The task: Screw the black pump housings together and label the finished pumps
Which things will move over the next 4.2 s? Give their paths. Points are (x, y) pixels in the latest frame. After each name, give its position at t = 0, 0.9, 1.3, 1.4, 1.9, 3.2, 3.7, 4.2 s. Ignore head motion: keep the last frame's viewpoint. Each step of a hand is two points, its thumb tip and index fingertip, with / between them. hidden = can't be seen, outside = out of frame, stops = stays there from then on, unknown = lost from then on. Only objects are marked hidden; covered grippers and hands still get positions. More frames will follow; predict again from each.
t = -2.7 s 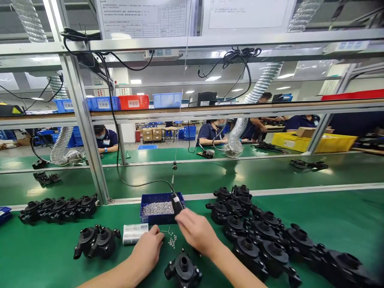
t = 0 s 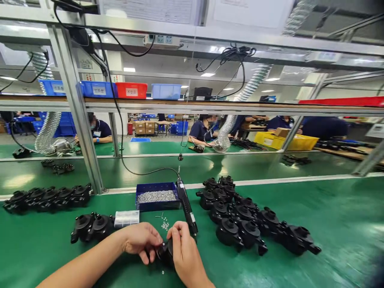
black pump housing: (169, 253) (177, 254) (176, 255) (176, 255) (174, 253) (165, 219) (165, 218) (161, 214)
left hand: (165, 247)/(160, 247) (178, 238)/(166, 252) (177, 246)/(167, 254) (176, 246)/(167, 251) (176, 239)/(167, 247) (155, 208)/(162, 213) (148, 209)/(165, 214) (148, 206)/(157, 208)
right hand: (175, 228)/(171, 234) (182, 231)/(179, 236) (182, 231)/(177, 236) (182, 231)/(178, 236) (182, 232)/(178, 235) (186, 242)/(180, 242) (175, 225)/(167, 224) (166, 222)/(162, 223)

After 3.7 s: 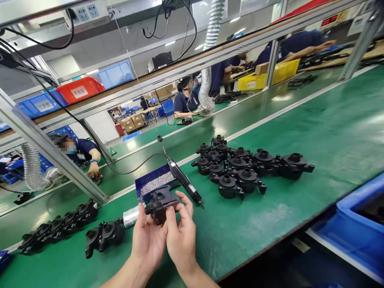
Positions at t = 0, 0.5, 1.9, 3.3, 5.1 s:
black electric screwdriver: (184, 181) (184, 181) (171, 183) (165, 184) (168, 207)
black pump housing: (162, 204) (157, 202) (178, 231) (178, 234) hidden
left hand: (145, 203)/(160, 200) (140, 201)/(152, 199) (183, 221)/(176, 218) (180, 226)/(180, 217) unknown
right hand: (171, 207)/(165, 209) (163, 208)/(161, 210) (154, 177)/(156, 166) (144, 191)/(150, 187) (140, 218)/(143, 213)

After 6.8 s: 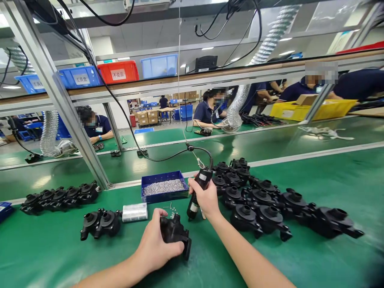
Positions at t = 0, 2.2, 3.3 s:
black electric screwdriver: (199, 193) (192, 197) (192, 197)
black pump housing: (175, 234) hidden (219, 185)
black pump housing: (110, 223) (110, 223) (192, 264)
roll of silver-white labels: (135, 212) (135, 212) (150, 218)

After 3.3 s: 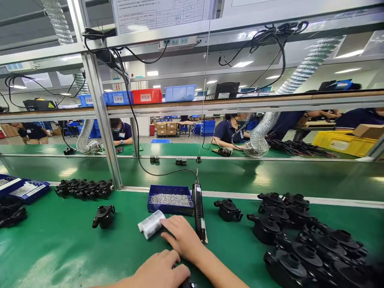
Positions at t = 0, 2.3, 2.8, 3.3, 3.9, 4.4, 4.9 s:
black pump housing: (185, 283) (170, 255) (172, 253) (170, 253) (169, 252) stops
roll of silver-white labels: (152, 224) (140, 217) stops
left hand: outside/(185, 277) (173, 245)/(166, 251) (174, 243)/(163, 249) (172, 246)/(162, 249) (173, 234)/(162, 250) (174, 234)/(164, 246) (170, 229)/(168, 242)

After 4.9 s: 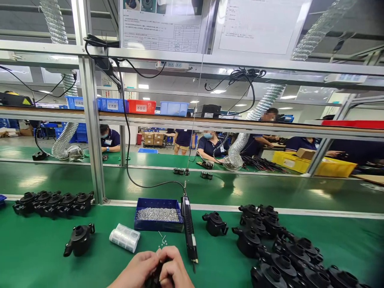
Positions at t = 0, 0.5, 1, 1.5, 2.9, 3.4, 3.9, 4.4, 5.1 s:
black pump housing: (156, 276) (165, 263) (166, 270) (175, 271) (166, 284) (164, 283) (164, 274) (155, 242) (155, 241)
left hand: (160, 250)/(157, 266) (163, 249)/(160, 255) (168, 262)/(163, 260) (155, 257)/(159, 254) (170, 258)/(158, 270) (168, 255)/(156, 272) (167, 262)/(161, 265) (151, 235)/(152, 230) (154, 248)/(151, 229)
right hand: (167, 278)/(161, 277) (177, 241)/(171, 245) (174, 244)/(168, 251) (182, 244)/(178, 253) (175, 252)/(170, 264) (174, 252)/(169, 263) (177, 246)/(171, 253) (167, 246)/(163, 256) (165, 247)/(163, 258)

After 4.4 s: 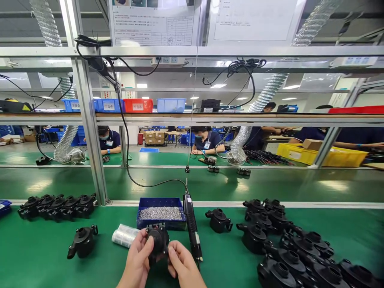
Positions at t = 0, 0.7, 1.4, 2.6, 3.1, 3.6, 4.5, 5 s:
black electric screwdriver: (191, 225) (191, 225) (191, 225) (191, 225) (191, 225) (191, 225) (185, 202) (164, 225)
black pump housing: (157, 242) (158, 241) (156, 243) (156, 242) (157, 243) (159, 245) (157, 257) (155, 260)
left hand: (153, 235)/(154, 230) (156, 248)/(153, 229) (149, 235)/(152, 233) (150, 240)/(150, 229) unknown

